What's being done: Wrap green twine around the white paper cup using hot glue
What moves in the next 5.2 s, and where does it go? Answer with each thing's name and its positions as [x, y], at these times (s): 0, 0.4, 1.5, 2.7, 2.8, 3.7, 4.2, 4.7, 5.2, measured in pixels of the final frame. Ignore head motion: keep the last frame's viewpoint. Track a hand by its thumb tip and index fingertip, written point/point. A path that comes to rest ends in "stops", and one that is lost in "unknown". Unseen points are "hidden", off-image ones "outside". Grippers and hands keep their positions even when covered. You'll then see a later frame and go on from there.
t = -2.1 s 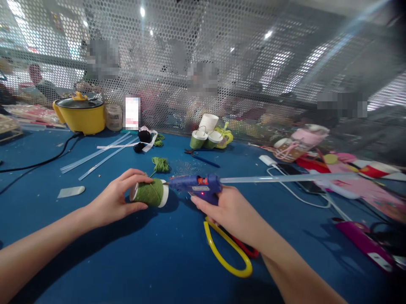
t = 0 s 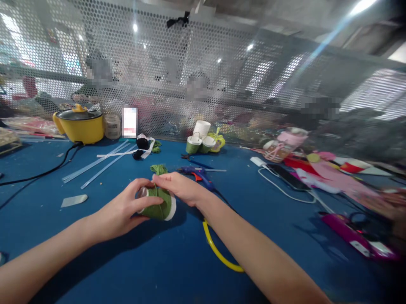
white paper cup wrapped in green twine: [158, 203] [157, 206] [159, 208] [160, 204] [160, 204] [155, 193] [153, 207] [153, 203] [152, 202]
green twine bundle: [159, 170] [159, 170] [159, 170] [159, 170] [159, 170] [159, 170] [160, 175] [164, 165] [169, 157]
left hand: [146, 210]/[163, 201] [150, 213]/[159, 187] [152, 218]/[159, 195] [152, 217]/[158, 191] [152, 217]/[158, 191] [146, 202]/[153, 185] [152, 210]/[154, 188] stops
right hand: [151, 174]/[149, 189] [160, 170]/[163, 174] [165, 171]/[170, 178] [158, 182]/[165, 187] [157, 182]/[166, 187] [168, 184]/[159, 184] [164, 163]/[156, 171] [164, 112]/[159, 126] [155, 139]/[161, 148]

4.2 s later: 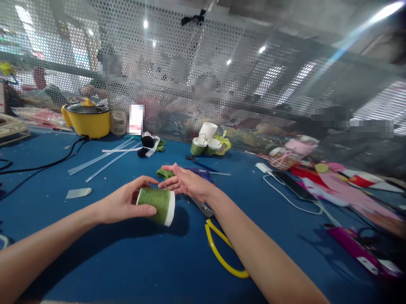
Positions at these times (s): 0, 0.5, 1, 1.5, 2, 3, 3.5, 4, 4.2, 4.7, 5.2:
white paper cup wrapped in green twine: [157, 205] [157, 201] [157, 200] [157, 205] [156, 202] [154, 198] [158, 204] [163, 215] [162, 212] [158, 199] [156, 192]
blue hot glue gun: [202, 174] [202, 174] [202, 174] [202, 174] [202, 174] [202, 174] [202, 174] [202, 174] [202, 174] [201, 174] [210, 179]
green twine bundle: [164, 174] [170, 164] [175, 156] [180, 148] stops
left hand: [156, 208]/[159, 187] [157, 205]/[159, 184] [156, 205]/[159, 184] [156, 198]/[162, 189] [155, 197]/[162, 189] [155, 198]/[160, 183] [156, 212]/[161, 179] [158, 225]/[169, 193] [159, 222]/[167, 197] [159, 210]/[158, 185] [153, 203]/[155, 180]
right hand: [170, 162]/[160, 169] [172, 110]/[166, 124] [161, 138]/[167, 147] [165, 151]/[156, 167] [172, 113]/[173, 111] [197, 166]/[198, 168] [175, 170]/[162, 183] [153, 156]/[146, 179] [165, 161]/[166, 172] [203, 182]/[204, 181] [201, 188]/[200, 191]

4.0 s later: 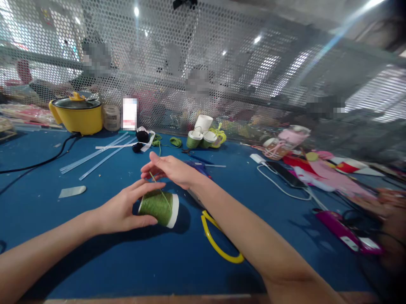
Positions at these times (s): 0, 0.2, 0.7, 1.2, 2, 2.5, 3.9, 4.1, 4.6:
white paper cup wrapped in green twine: [159, 209] [158, 206] [154, 194] [152, 187] [149, 188] [149, 189] [149, 193] stops
blue hot glue gun: [199, 168] [199, 168] [198, 167] [205, 171] [198, 192] [197, 193] [198, 190] [199, 191] [198, 187]
left hand: [155, 218]/[165, 187] [156, 216]/[163, 191] [155, 205]/[154, 180] [149, 198]/[151, 175] [149, 196]/[149, 176] [149, 197]/[149, 176] [146, 201]/[150, 180] stops
right hand: [148, 151]/[141, 174] [161, 155]/[162, 167] [200, 175]/[200, 174] [197, 180]/[196, 184] [194, 198]/[187, 198] [193, 199]/[186, 197] [192, 197]/[189, 201] [194, 199]/[190, 201] [194, 195]/[202, 207]

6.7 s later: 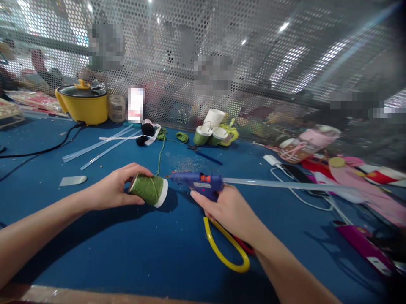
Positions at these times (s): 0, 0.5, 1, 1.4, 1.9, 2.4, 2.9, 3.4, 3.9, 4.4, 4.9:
white paper cup wrapped in green twine: [149, 189] [149, 188] [148, 186] [148, 185] [149, 182] [151, 177] [151, 182] [152, 181] [153, 190] stops
blue hot glue gun: [201, 183] [201, 186] [200, 190] [199, 195] [213, 167] [198, 161] [203, 162] stops
left hand: [144, 199]/[152, 178] [144, 197]/[151, 176] [145, 195]/[150, 173] [145, 195]/[149, 173] [145, 191]/[149, 170] [144, 186]/[153, 168] [148, 192]/[154, 168] [149, 192]/[150, 167] [150, 201]/[154, 177] [149, 203]/[156, 177] [150, 202]/[158, 178]
right hand: [194, 191]/[206, 208] [193, 193]/[206, 210] [193, 197]/[202, 213] [193, 204]/[207, 224] [202, 173]/[209, 182] [194, 162]/[200, 170] [151, 181]/[156, 178] [166, 165]/[168, 166] [166, 165]/[165, 160] [165, 167]/[162, 164] [165, 168]/[162, 165]

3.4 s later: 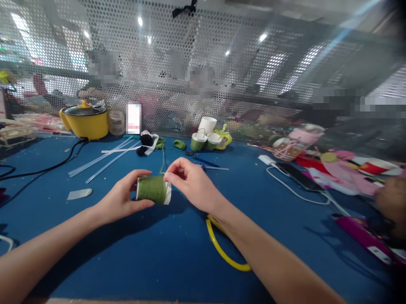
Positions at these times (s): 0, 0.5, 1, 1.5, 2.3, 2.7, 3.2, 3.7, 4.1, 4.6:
white paper cup wrapped in green twine: [154, 190] [156, 198] [157, 197] [158, 197] [159, 197] [151, 182] [152, 181] [154, 192] [161, 213] [155, 195]
left hand: [152, 201]/[152, 176] [154, 209]/[156, 186] [153, 211]/[158, 185] [154, 209]/[160, 186] [152, 207]/[161, 189] [151, 195]/[146, 172] [151, 187]/[151, 171] [154, 202]/[155, 179] [157, 224]/[168, 190] [155, 205]/[160, 181]
right hand: [166, 173]/[168, 174] [166, 173]/[165, 169] [165, 176]/[163, 173] [166, 176]/[163, 173] [167, 178]/[164, 176] [171, 161]/[167, 174] [162, 176]/[166, 181] [165, 166]/[158, 176] [166, 166]/[152, 178] [200, 161]/[201, 166]

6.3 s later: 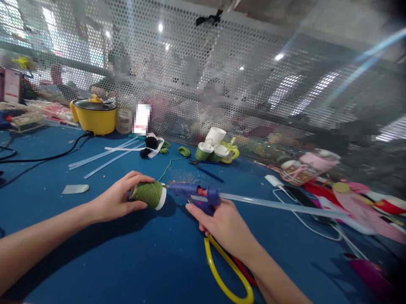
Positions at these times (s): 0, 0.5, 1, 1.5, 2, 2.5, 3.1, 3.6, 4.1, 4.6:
blue hot glue gun: [198, 195] [197, 201] [196, 204] [198, 200] [195, 194] [197, 198] [196, 203] [198, 199] [197, 192] [205, 178]
right hand: [186, 202]/[187, 203] [188, 208]/[190, 215] [188, 211]/[186, 210] [188, 208]/[197, 221] [187, 202]/[193, 212] [188, 205]/[194, 219] [188, 211]/[189, 220] [189, 205]/[194, 217] [188, 201]/[193, 208] [205, 181]/[208, 190]

